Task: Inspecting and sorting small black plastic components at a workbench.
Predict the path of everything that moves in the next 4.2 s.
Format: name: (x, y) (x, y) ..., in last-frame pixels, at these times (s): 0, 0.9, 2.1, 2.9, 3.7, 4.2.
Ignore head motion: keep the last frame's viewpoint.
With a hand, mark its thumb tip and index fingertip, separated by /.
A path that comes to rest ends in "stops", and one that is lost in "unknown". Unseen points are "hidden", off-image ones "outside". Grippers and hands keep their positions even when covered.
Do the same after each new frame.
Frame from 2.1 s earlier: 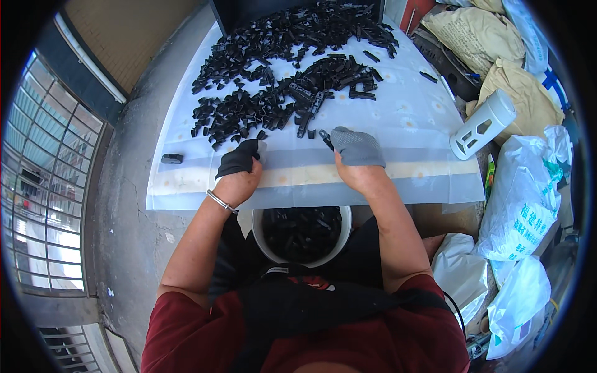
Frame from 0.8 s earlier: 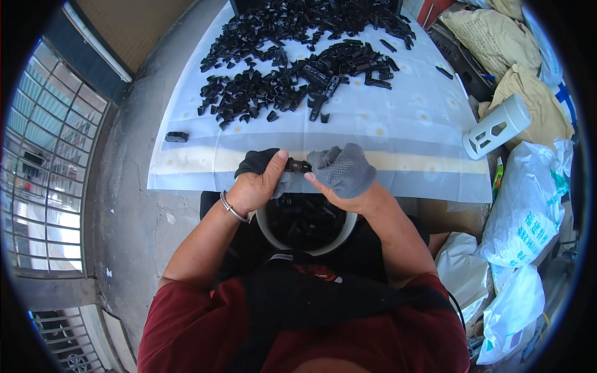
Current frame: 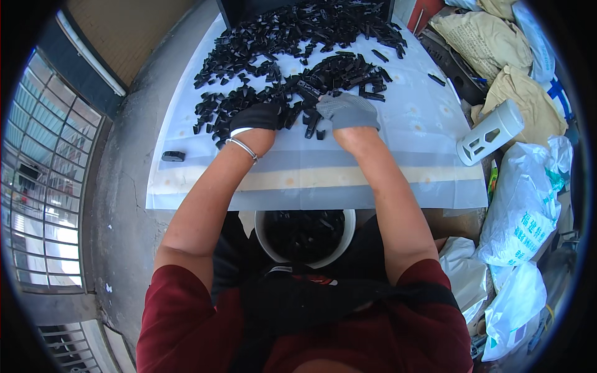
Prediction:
long black plastic clip: hidden (343, 150) (306, 180) hidden hidden hidden
long black plastic clip: hidden hidden (328, 142) (322, 144) (311, 184) (297, 188)
bunch of black plastic parts: (294, 112) (300, 128) (299, 133) stops
left hand: (274, 115)/(276, 105) (336, 156)/(332, 142) (282, 167)/(292, 184) (302, 162)/(295, 149) (297, 186)/(294, 160) (283, 176)/(298, 181)
right hand: (333, 116)/(324, 104) (365, 146)/(355, 141) (318, 190)/(321, 176) (335, 151)/(329, 138) (313, 189)/(309, 172) (300, 198)/(302, 186)

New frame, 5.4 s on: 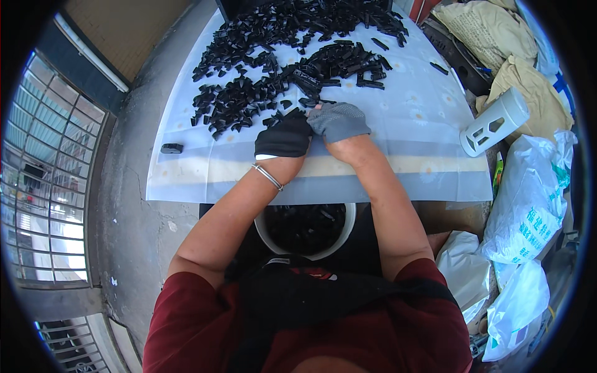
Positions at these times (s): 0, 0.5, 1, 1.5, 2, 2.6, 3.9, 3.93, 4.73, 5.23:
long black plastic clip: hidden (314, 139) (293, 167) (293, 168) hidden hidden hidden hidden hidden hidden
left hand: (306, 139)/(303, 130) (285, 148)/(282, 141) (291, 171)/(286, 163) (269, 154)/(281, 173) (279, 169)/(278, 183) (288, 141)/(287, 131) (273, 154)/(283, 169) (271, 153)/(282, 169) (276, 170)/(276, 180) (288, 145)/(289, 139)
right hand: (321, 120)/(309, 115) (335, 142)/(322, 129) (305, 175)/(300, 161) (302, 180)/(305, 172) (295, 191)/(289, 182) (328, 135)/(318, 124) (294, 174)/(297, 164) (296, 174)/(299, 164) (291, 193)/(286, 183) (294, 123)/(283, 117)

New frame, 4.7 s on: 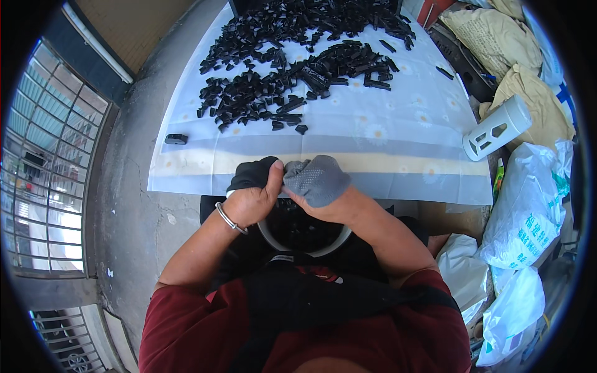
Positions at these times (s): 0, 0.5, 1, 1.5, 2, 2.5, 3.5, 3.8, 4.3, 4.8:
long black plastic clip: hidden hidden (289, 120) (284, 122) (276, 156) (276, 169) (283, 184) hidden hidden hidden
small black plastic cap: (301, 129) (300, 132) (299, 134) (279, 145) (279, 145) (279, 145) (279, 145) (278, 144) hidden hidden
left hand: (281, 165)/(281, 175) (293, 142)/(295, 135) (270, 148)/(265, 147) (255, 128)/(249, 125) (271, 159)/(274, 162) (255, 160)/(272, 174) (278, 172)/(275, 183) (277, 151)/(273, 147) (278, 147)/(277, 136) (269, 154)/(270, 151)
right hand: (296, 189)/(291, 178) (300, 120)/(290, 113) (315, 132)/(306, 122) (294, 123)/(291, 117) (281, 169)/(285, 159) (275, 189)/(281, 173) (289, 197)/(291, 191) (309, 150)/(303, 140) (315, 119)/(306, 110) (319, 64)/(327, 58)

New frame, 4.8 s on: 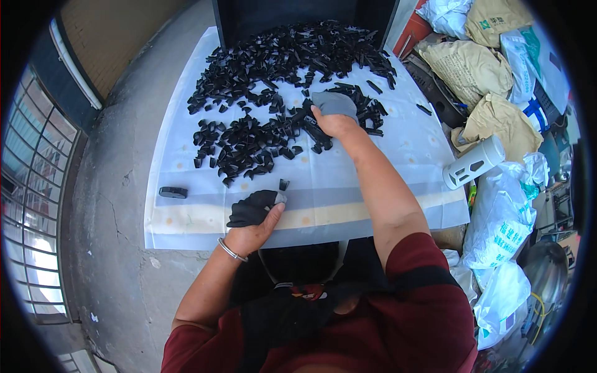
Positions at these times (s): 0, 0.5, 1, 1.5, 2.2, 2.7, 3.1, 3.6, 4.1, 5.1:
long black plastic clip: hidden hidden (307, 228) (298, 223) (295, 225) (299, 229) (300, 230) (292, 230) hidden hidden
bunch of black plastic parts: (317, 126) (316, 162) (316, 164) (316, 164) (316, 164) (316, 164) (316, 164) (316, 164) hidden hidden
left hand: (279, 206)/(277, 201) (284, 212)/(281, 206) (297, 229)/(298, 222) (276, 208)/(282, 217) (287, 211)/(290, 225) (286, 216)/(304, 223) (284, 214)/(282, 229) (290, 212)/(280, 215) (278, 183)/(277, 176) (279, 219)/(276, 190)
right hand: (312, 107)/(318, 100) (330, 165)/(332, 156) (306, 236)/(306, 219) (307, 233)/(308, 219) (300, 237)/(304, 234) (300, 239)/(303, 231) (307, 240)/(312, 231) (303, 233)/(303, 224) (318, 179)/(308, 169) (309, 225)/(307, 206)

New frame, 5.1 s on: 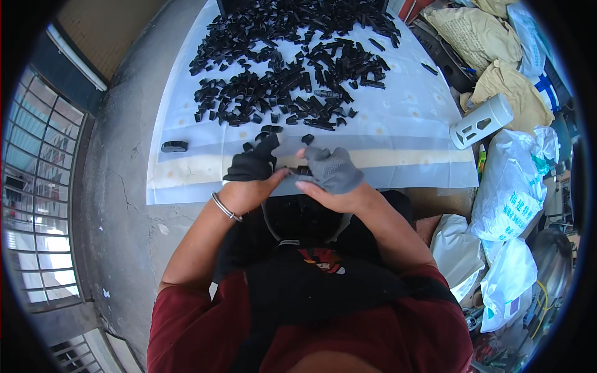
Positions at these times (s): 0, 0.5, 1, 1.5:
left hand: (280, 170)/(276, 139) (275, 161)/(286, 179) stops
right hand: (310, 174)/(307, 155) (306, 179)/(307, 163) (303, 188)/(306, 180) (307, 190)/(311, 183)

